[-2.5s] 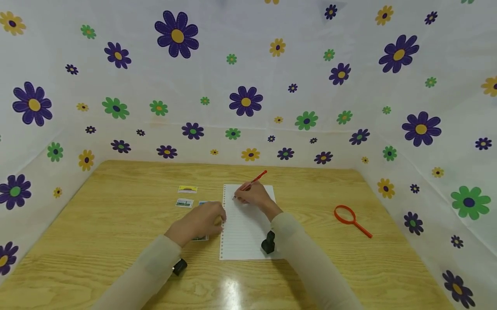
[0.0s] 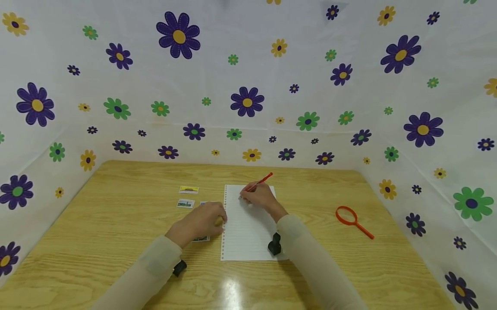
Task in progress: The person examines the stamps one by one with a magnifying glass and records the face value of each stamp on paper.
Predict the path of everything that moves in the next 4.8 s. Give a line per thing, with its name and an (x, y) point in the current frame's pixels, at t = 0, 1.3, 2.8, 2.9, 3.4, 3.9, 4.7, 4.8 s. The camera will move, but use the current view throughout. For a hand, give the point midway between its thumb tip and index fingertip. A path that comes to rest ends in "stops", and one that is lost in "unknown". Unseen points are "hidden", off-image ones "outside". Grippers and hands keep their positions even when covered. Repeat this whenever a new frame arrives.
red pen: (256, 185) (258, 184) (269, 198) (270, 199) (278, 208) (291, 212) (305, 219) (306, 220)
right hand: (244, 193) (244, 192) (259, 196) (261, 197) (273, 198) (285, 200) (300, 204) (302, 204)

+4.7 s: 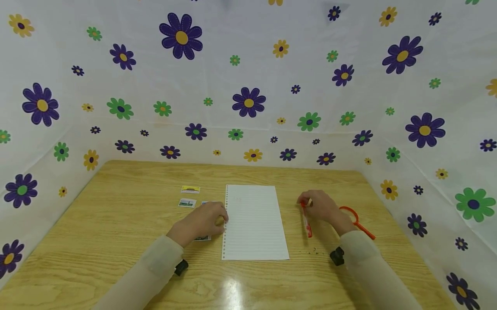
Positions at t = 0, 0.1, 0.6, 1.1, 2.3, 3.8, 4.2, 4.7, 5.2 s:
red pen: (306, 219) (307, 220) (312, 221) (314, 223) stops
left hand: (228, 224) (228, 224) (228, 224) (228, 224) (229, 224) (228, 224) (228, 224) (229, 219) (207, 213)
right hand: (302, 204) (303, 204) (309, 205) (311, 206) (312, 206) (310, 209) (310, 207) (314, 204) (326, 207)

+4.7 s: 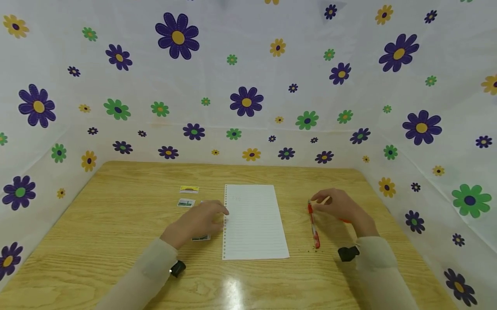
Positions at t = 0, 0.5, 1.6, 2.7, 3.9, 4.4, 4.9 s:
red magnifying glass: (349, 222) (349, 222) (353, 219) (353, 220) (351, 220) (348, 214) (325, 209)
left hand: (228, 218) (206, 213) (201, 214) (205, 216) stops
right hand: (312, 203) (324, 205) (350, 214) (353, 221) (353, 221) (348, 216) (326, 210)

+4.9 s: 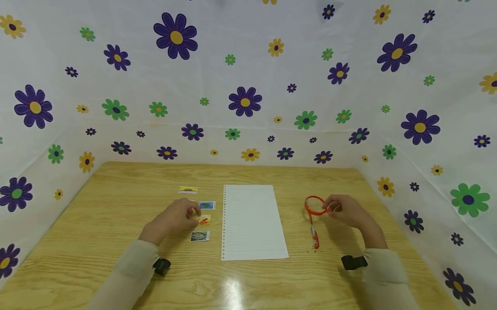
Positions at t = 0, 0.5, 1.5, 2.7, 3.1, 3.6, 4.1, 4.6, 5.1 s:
red magnifying glass: (324, 209) (295, 207) (248, 210) (227, 215) (223, 217) stops
right hand: (325, 210) (297, 207) (252, 210) (231, 213) (228, 215) stops

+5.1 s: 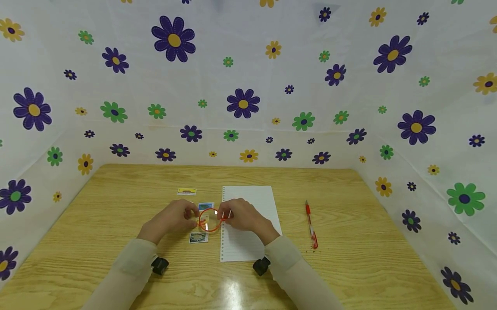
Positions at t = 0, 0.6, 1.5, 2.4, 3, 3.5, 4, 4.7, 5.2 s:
red magnifying glass: (220, 220) (220, 220) (226, 216) (249, 207) (272, 202) (291, 199) (304, 200) (321, 203) (333, 205)
right hand: (225, 218) (224, 218) (230, 215) (253, 208) (275, 203) (292, 201) (305, 200) (322, 204) (333, 206)

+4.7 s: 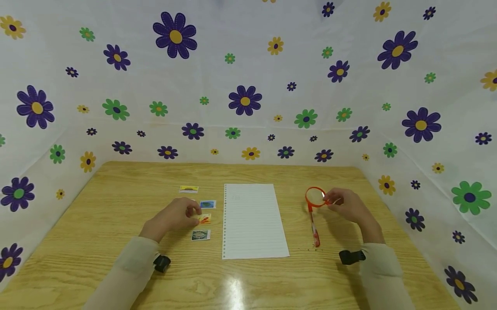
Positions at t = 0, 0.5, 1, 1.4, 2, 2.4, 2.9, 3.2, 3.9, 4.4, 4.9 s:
red magnifying glass: (324, 201) (335, 203) (342, 209) (344, 211) (347, 213) (348, 214) (349, 216) (350, 217) (354, 219) stops
left hand: (203, 217) (203, 217) (203, 217) (203, 217) (203, 217) (203, 217) (203, 217) (203, 217) (203, 217) (201, 216) (213, 212)
right hand: (325, 202) (335, 204) (344, 210) (347, 212) (349, 214) (349, 215) (349, 216) (350, 215) (338, 204) (329, 204) (317, 206)

